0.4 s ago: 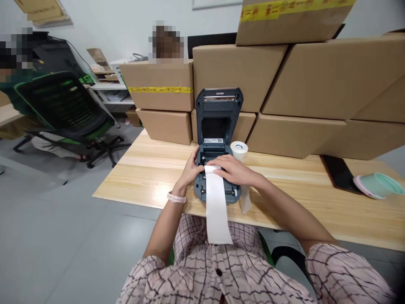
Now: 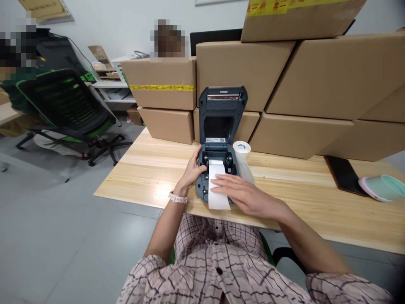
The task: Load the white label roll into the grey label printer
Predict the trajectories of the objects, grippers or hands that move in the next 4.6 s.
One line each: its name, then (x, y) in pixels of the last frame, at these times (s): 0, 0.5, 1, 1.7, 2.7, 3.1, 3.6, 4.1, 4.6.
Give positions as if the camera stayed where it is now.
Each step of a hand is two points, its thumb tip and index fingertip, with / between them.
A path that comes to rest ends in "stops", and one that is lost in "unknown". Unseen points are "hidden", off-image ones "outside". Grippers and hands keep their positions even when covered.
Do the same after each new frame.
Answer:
grey label printer with hinged lid: (218, 147) (218, 147) (218, 147) (217, 146) (220, 169) (220, 168) (220, 168) (225, 157) (224, 147)
left hand: (206, 168)/(202, 145) (210, 167)/(203, 145) (210, 167)/(203, 144) (217, 199)/(199, 167) (197, 195)/(189, 188) (223, 205)/(217, 225) (198, 202)/(203, 217) (202, 167)/(198, 157) (209, 166)/(203, 149)
right hand: (228, 193)/(210, 191) (228, 204)/(212, 200) (229, 206)/(216, 203) (248, 79)/(231, 84) (236, 191)/(225, 182) (234, 192)/(223, 178) (227, 194)/(224, 175) (233, 157)/(259, 120) (226, 139)/(222, 143)

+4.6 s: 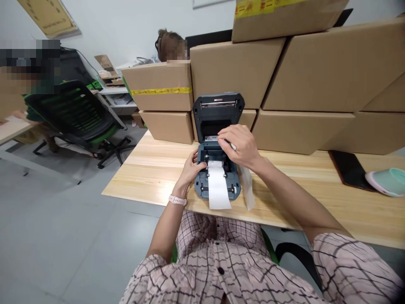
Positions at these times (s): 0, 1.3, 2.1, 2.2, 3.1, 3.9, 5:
large white label roll: (239, 148) (239, 148) (239, 148) (239, 148) (219, 158) (219, 155) (219, 163)
small white paper roll: (215, 165) (214, 167) (263, 168) stops
right hand: (220, 138)/(217, 141) (214, 169)/(206, 168) (259, 163)/(255, 150) (253, 157)/(249, 141) (221, 170)/(216, 152) (221, 167)/(212, 152) (211, 173)/(211, 160)

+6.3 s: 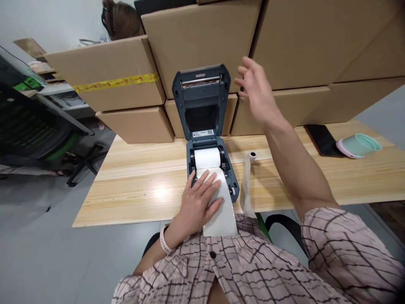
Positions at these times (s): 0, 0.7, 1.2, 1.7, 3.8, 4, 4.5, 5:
grey label printer with hinged lid: (206, 139) (211, 166) (210, 168) (210, 167) (212, 157) (209, 143) (207, 139) (207, 139)
left hand: (220, 198)/(223, 182) (190, 179)/(178, 159) (203, 187)/(183, 162) (196, 207)/(194, 214) (178, 179)/(172, 150) (188, 152)/(176, 128) (197, 166)/(187, 140) (192, 169)/(185, 145)
right hand: (246, 71)/(235, 65) (239, 197)/(225, 176) (235, 192)/(223, 183) (233, 185)/(225, 183) (236, 185)/(238, 129) (223, 114)/(229, 73) (208, 109)/(212, 76) (206, 168)/(187, 145)

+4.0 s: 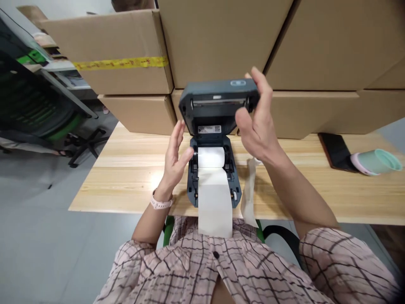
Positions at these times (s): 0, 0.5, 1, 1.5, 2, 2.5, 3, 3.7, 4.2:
large white label roll: (211, 157) (211, 157) (210, 158) (259, 126) (239, 141) stops
small white paper roll: (257, 161) (257, 161) (257, 161) (257, 161) (257, 161) (284, 160) (210, 165) stops
left hand: (192, 150)/(181, 121) (199, 165)/(191, 135) (193, 166)/(188, 141) (193, 166)/(191, 142) (192, 166)/(191, 142) (192, 166)/(192, 142) (192, 166)/(191, 142) (197, 164)/(190, 142) (200, 163)/(190, 141)
right hand: (237, 112)/(250, 63) (220, 105)/(230, 64) (208, 168)/(191, 140) (251, 139)/(251, 95) (237, 148)/(238, 120) (285, 168)/(264, 162) (204, 170)/(198, 161) (225, 222)/(206, 192) (231, 203)/(206, 195)

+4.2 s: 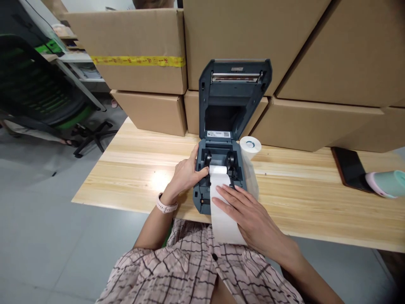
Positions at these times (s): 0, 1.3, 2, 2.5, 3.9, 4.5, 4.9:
grey label printer with hinged lid: (223, 141) (222, 175) (224, 174) (224, 174) (228, 146) (224, 142) (224, 142)
left hand: (207, 167)/(199, 144) (217, 223)/(206, 202) (197, 213)/(192, 201) (230, 241)/(212, 255) (215, 166)/(202, 139) stops
right hand: (237, 212)/(212, 201) (244, 212)/(224, 188) (242, 206)/(227, 186) (241, 212)/(227, 186) (247, 110)/(286, 37) (222, 159)/(208, 150) (221, 165)/(200, 148)

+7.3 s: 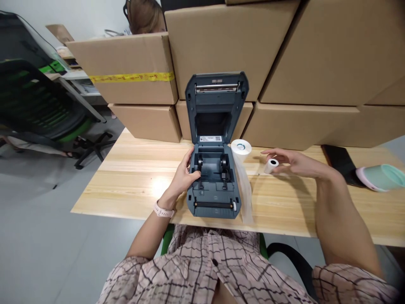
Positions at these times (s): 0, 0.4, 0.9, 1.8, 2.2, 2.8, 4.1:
large white label roll: (240, 152) (240, 152) (241, 152) (210, 162) (210, 167) stops
right hand: (270, 170)/(260, 156) (269, 162)/(259, 139) (243, 160)/(240, 145) (207, 174)/(204, 155) (206, 178)/(202, 162) (212, 226)/(202, 201) (207, 224)/(201, 200)

